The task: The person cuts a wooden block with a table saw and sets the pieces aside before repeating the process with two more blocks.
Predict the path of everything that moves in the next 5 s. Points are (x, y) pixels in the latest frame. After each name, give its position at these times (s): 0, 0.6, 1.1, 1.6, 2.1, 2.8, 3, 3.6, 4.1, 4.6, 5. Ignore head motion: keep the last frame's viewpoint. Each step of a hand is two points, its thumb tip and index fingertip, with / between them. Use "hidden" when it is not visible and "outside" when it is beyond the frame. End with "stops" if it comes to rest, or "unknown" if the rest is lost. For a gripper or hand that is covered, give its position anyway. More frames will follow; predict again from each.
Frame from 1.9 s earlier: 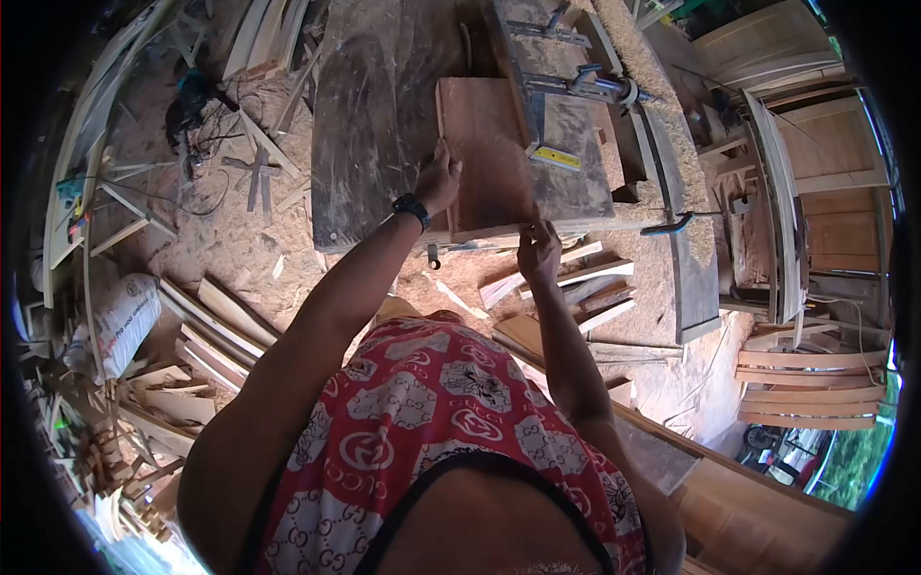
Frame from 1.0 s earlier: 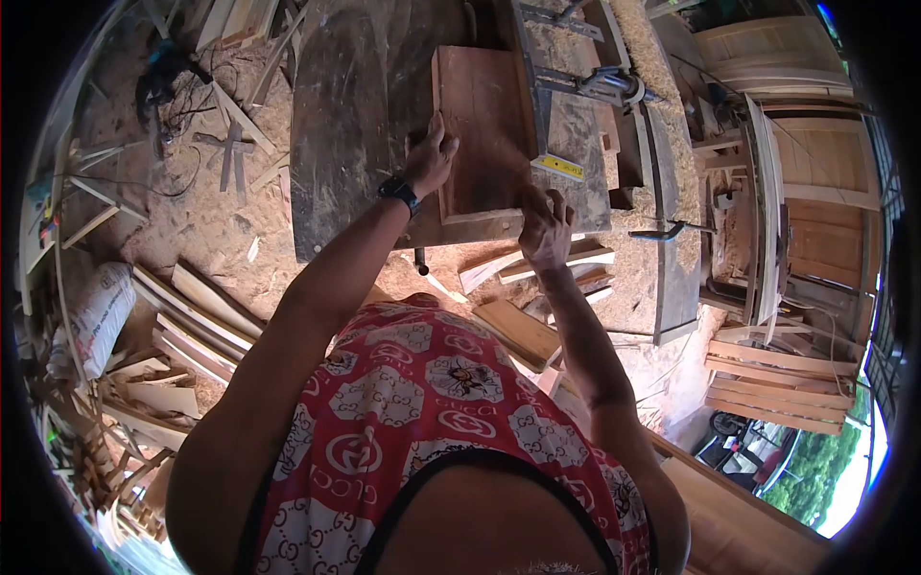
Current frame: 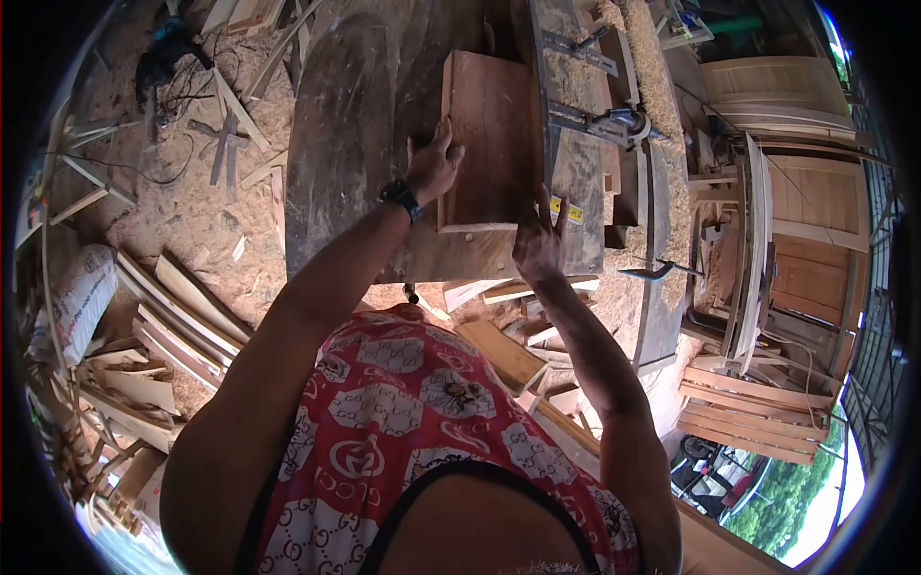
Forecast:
reddish-brown wooden block: (488, 141) (487, 112) (486, 90) (485, 82) (488, 68) (490, 49) (490, 41) (485, 21) (482, 6) outside outside
left hand: (461, 143)/(446, 115) (461, 108)/(449, 86) (463, 89)/(454, 68) (469, 109)/(451, 75) (462, 128)/(459, 79) (461, 102)/(455, 55) (461, 94)/(456, 47) (462, 71)/(455, 31) (468, 45)/(455, 8) (457, 3)/outside outside
right hand: (526, 221)/(525, 193) (524, 181)/(525, 157) (524, 150)/(523, 130) (528, 136)/(524, 117) (524, 134)/(520, 126) (523, 101)/(520, 87) (524, 95)/(519, 84) (524, 73)/(521, 62) (524, 55)/(518, 38) (518, 13)/(514, 3) outside

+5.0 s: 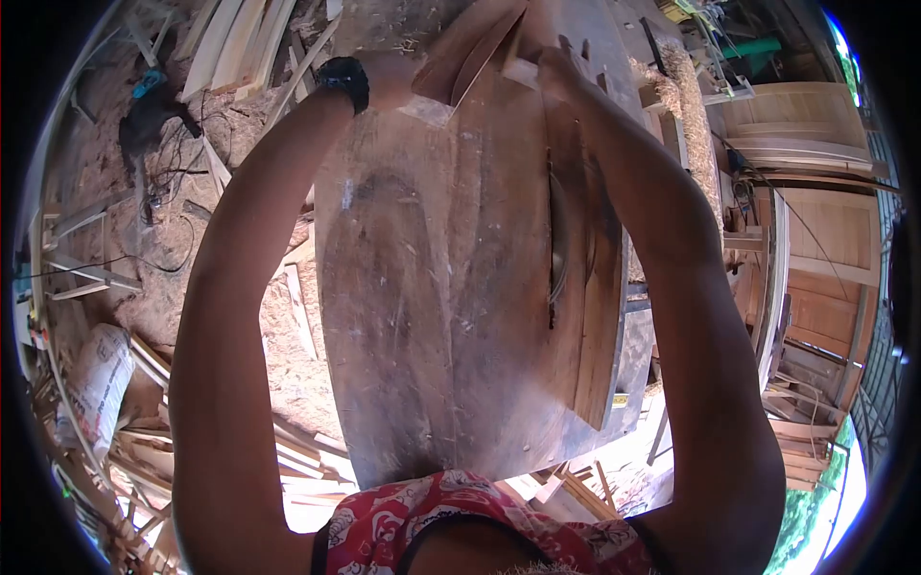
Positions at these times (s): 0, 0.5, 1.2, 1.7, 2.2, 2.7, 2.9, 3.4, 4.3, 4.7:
reddish-brown wooden block: (460, 57) (412, 77) (386, 166) (316, 507) (416, 560) (426, 559) (417, 540) (357, 560) (538, 492) (561, 455)
narrow reddish wood piece: (534, 37) (478, 87) (432, 389) (422, 492) (372, 543) (356, 567) outside outside hidden hidden
left hand: (400, 83)/(421, 56) (364, 136)/(365, 108) (369, 232)/(324, 196) (316, 529)/(320, 508) (413, 559)/(416, 558) (427, 563)/(433, 559) (416, 545)/(423, 541) (371, 567)/(365, 555) (523, 494)/(522, 478) (552, 458)/(544, 428)
right hand: (541, 72)/(535, 62) (430, 171)/(440, 146) (416, 476)/(455, 445) (445, 492)/(460, 479) (415, 533)/(404, 514) outside/(354, 569) outside (416, 549)/(414, 535) (543, 513)/(538, 492) (552, 499)/(573, 483)

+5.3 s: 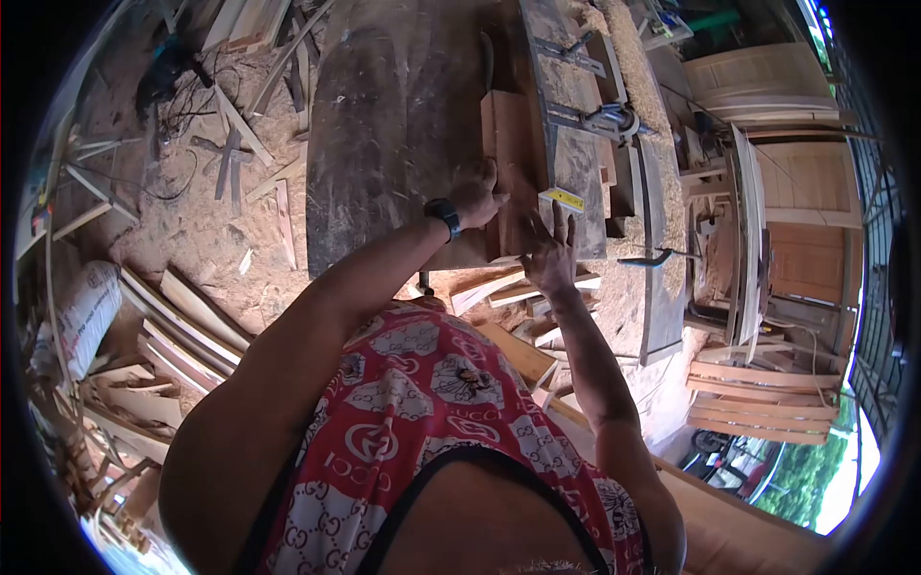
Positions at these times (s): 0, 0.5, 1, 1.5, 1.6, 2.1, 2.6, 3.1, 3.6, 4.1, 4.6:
reddish-brown wooden block: (509, 172) (507, 161) (506, 148) (506, 126) (507, 123) (506, 120) (504, 100) (501, 80) (500, 69) (497, 51) (495, 43)
left hand: (506, 192)/(491, 156) (505, 183)/(493, 157) (506, 166)/(487, 135) (501, 140)/(485, 108) (500, 133)/(485, 109) (496, 154)/(490, 131) (487, 141)/(482, 139) (485, 107)/(484, 90) (485, 115)/(484, 94) (477, 92)/(483, 80) (346, 52)/(307, 39)
right hand: (529, 247)/(525, 214) (525, 237)/(522, 204) (527, 221)/(515, 190) (517, 196)/(510, 164) (520, 190)/(519, 154) (529, 177)/(523, 151) (523, 157)/(520, 136) (527, 131)/(520, 109) (528, 122)/(524, 110) (523, 95)/(517, 84) (521, 87)/(514, 68)

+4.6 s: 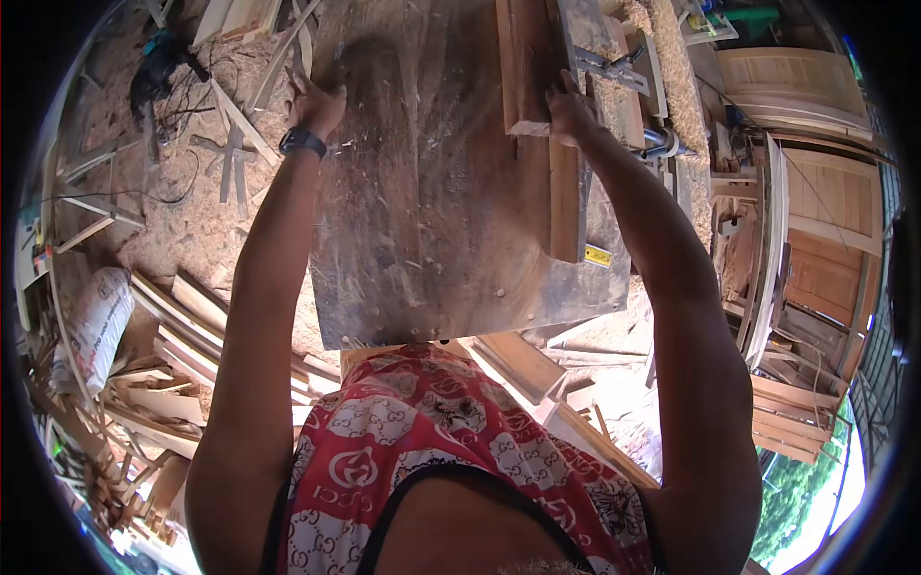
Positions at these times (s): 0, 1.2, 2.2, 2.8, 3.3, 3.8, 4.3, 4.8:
reddish-brown wooden block: (527, 60) outside (375, 279) (391, 377) (340, 436) (322, 472) (299, 501) hidden
thin wooden offcut: hidden hidden hidden (334, 336) (353, 427) (398, 455) (342, 403) (399, 330)
left hand: (340, 76)/(291, 61) (340, 86)/(302, 83) (358, 360)/(337, 335) (347, 496)/(355, 480) (356, 492)/(360, 489) (385, 516)/(395, 520) (348, 495)/(351, 493) (417, 495)/(419, 485)
right hand: (556, 121)/(548, 93) outside (393, 390)/(411, 355) (417, 438)/(414, 415) (349, 450)/(359, 447) (323, 499)/(328, 478) (353, 475)/(358, 460) (402, 454)/(407, 444)

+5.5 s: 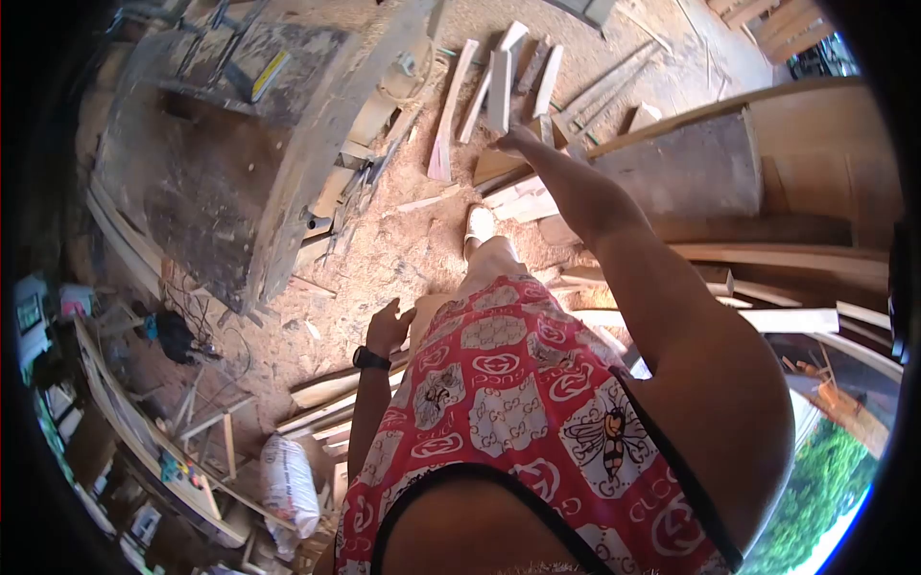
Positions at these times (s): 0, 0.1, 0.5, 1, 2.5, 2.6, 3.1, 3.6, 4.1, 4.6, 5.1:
thin wooden offcut: (499, 92) (507, 74) (459, 79) stops
wide pale rough wooden block: (578, 223) (578, 223) (578, 223) (578, 223) (562, 251) (558, 252) (432, 255) (275, 189) (248, 155) (233, 147) (223, 144)
left hand: (415, 307)/(397, 295) (421, 292)/(404, 280) (411, 283)/(400, 267) (427, 275)/(417, 254) (456, 342)/(450, 341) (462, 341)/(457, 335) (404, 309)/(394, 289) (283, 220)/(254, 218) (242, 183)/(221, 191) (228, 170)/(211, 179) (218, 165)/(200, 174)
right hand: (485, 144)/(499, 137) (482, 155)/(496, 146) (525, 265)/(537, 269) (550, 313)/(553, 320) (563, 265)/(569, 245) (559, 265)/(568, 243) (514, 300)/(512, 256) (322, 195)/(309, 194) (304, 173)/(298, 142) (285, 152)/(268, 130) (271, 145)/(255, 127)

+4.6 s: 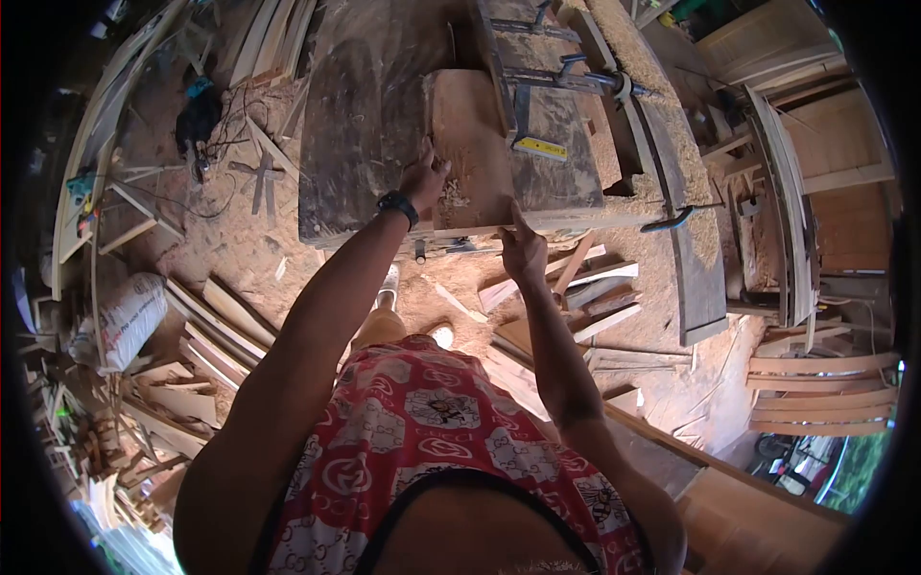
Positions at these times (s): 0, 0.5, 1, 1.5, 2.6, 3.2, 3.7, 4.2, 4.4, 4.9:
wide pale rough wooden block: (469, 151) (461, 134) (454, 111) (453, 94) (447, 69) (450, 56) (448, 42) (445, 30) (444, 26) (441, 19)
left hand: (449, 161)/(425, 138) (444, 142)/(421, 118) (442, 122)/(421, 102) (440, 108)/(420, 89) (440, 73)/(421, 59) (438, 107)/(426, 79) (435, 87)/(424, 67) (433, 72)/(424, 48) (429, 69)/(424, 48) (428, 53)/(426, 36)
right hand: (501, 227)/(513, 198) (499, 206)/(508, 179) (497, 179)/(502, 159) (498, 155)/(494, 141) (489, 111)/(485, 96) (488, 101)/(482, 89) (485, 83)/(483, 82) (482, 64)/(478, 57) (481, 61)/(476, 50) (480, 53)/(474, 41)

